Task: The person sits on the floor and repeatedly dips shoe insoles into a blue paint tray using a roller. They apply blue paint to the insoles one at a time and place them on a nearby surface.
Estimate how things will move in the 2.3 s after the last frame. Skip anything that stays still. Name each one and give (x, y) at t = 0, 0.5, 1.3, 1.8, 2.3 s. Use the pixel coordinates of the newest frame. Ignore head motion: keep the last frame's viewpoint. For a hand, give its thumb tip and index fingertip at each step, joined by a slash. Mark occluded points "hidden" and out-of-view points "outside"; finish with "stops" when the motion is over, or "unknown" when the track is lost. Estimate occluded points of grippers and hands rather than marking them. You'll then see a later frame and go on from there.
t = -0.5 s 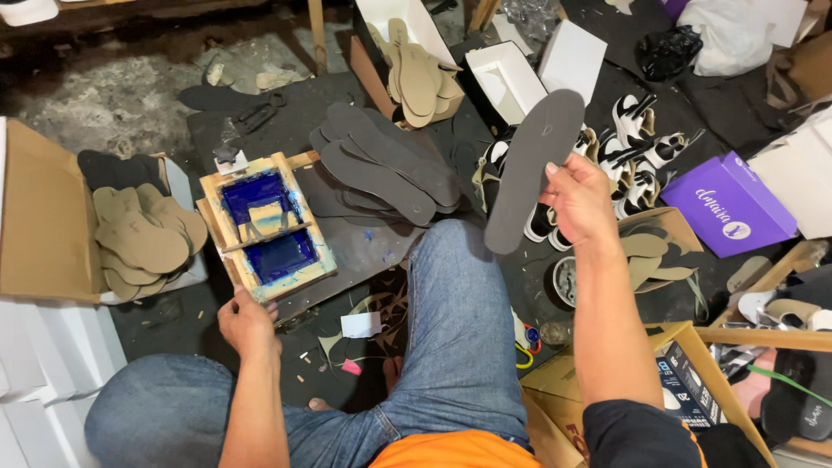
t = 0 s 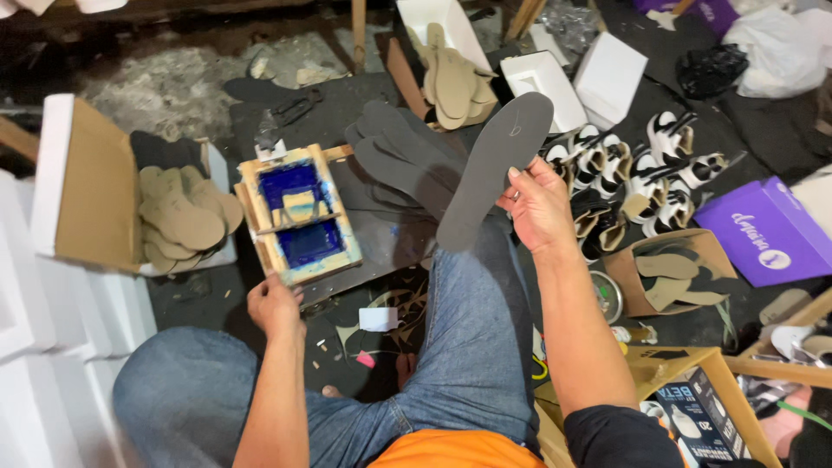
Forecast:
shoe insole, black on one side and tan on the other: (493, 169) (412, 227) hidden hidden hidden
wooden screen-printing frame with blue ink: (299, 217) (298, 199) stops
left hand: (271, 271)/(272, 280) (273, 256)/(266, 261) (265, 245)/(257, 250) stops
right hand: (506, 170)/(510, 164) (436, 223)/(420, 225) (360, 237)/(360, 223) (367, 230)/(375, 231) (362, 244)/(355, 233)

